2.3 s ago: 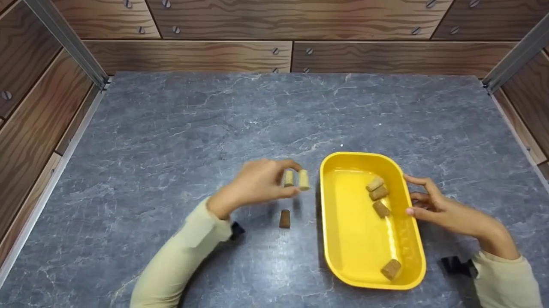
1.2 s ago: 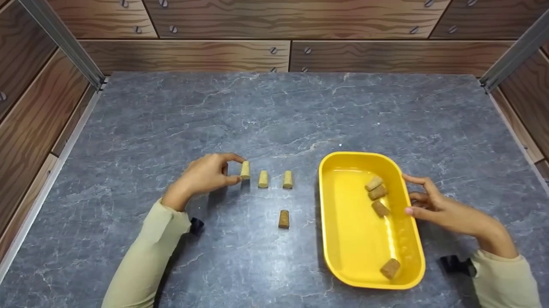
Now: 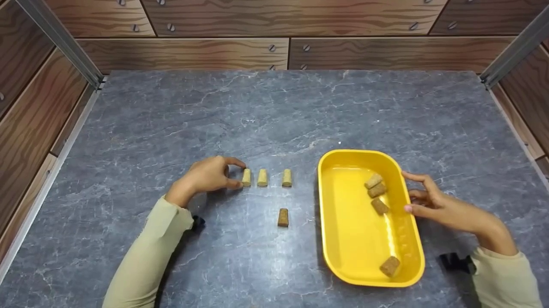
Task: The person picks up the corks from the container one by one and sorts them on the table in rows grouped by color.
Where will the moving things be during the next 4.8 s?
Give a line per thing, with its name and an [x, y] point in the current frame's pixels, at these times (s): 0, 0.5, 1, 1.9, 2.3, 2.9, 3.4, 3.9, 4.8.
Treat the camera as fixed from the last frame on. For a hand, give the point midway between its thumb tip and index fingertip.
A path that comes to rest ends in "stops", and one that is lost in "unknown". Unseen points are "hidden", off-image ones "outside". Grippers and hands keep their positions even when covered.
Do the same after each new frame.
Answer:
dark brown cork: [389, 266] [389, 266] [389, 266] [389, 266] [389, 266] [389, 266] [390, 266] [387, 257] [309, 203]
left hand: [253, 180] [270, 175] [326, 186] [399, 240] [399, 258] [395, 266] [396, 270] [393, 259] [317, 207]

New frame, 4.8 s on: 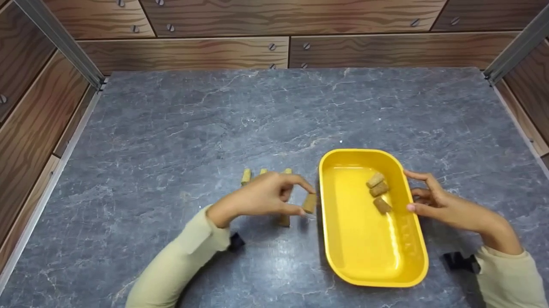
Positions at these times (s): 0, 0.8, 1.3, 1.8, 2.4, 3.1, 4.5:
dark brown cork: [310, 203] [263, 202] [262, 205] [261, 213] stops
left hand: [318, 207] [273, 205] [271, 209] [269, 216] [270, 216] [292, 197] [393, 212]

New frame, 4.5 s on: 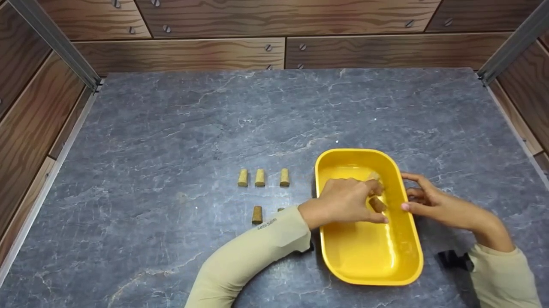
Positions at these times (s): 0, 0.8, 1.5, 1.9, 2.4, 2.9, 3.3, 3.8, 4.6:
dark brown cork: [377, 204] [377, 204] [375, 215] [379, 215] [366, 209] [308, 198] [263, 209] [233, 212] [236, 215]
left hand: [389, 211] [387, 215] [379, 218] [385, 218] [367, 210] [313, 201] [269, 211] [241, 214] [244, 216]

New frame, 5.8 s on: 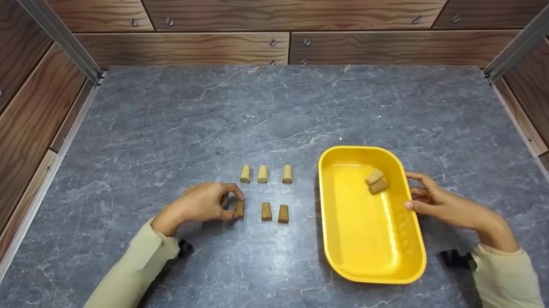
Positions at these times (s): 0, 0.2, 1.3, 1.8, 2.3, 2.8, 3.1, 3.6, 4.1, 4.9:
left hand: [249, 212] [251, 213] [305, 185] [346, 180] [376, 183] [389, 191] [388, 195] [384, 194] [388, 193] [379, 198]

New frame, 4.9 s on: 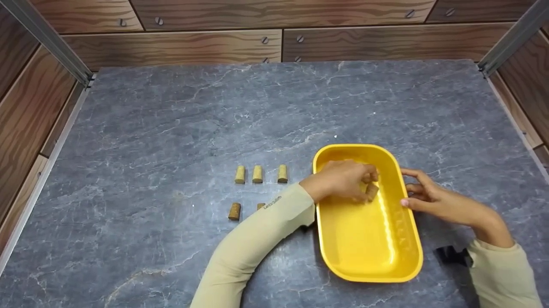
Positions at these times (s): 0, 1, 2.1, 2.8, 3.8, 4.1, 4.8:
dark brown cork: [371, 192] [370, 199] [370, 203] [370, 204] [343, 185] [310, 180] [242, 181]
left hand: [375, 195] [376, 201] [377, 207] [378, 207] [349, 190] [319, 186] [254, 188]

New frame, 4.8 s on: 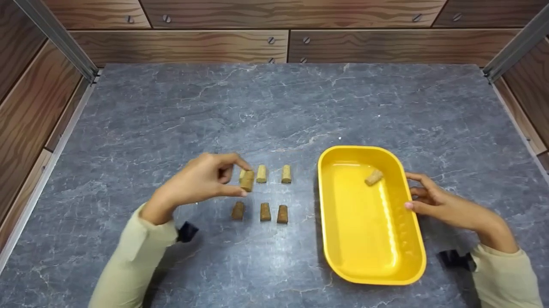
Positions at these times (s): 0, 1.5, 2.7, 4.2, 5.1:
dark brown cork: [247, 181] [212, 209] stops
left hand: [258, 188] [224, 213] [214, 193] [369, 179] [387, 185]

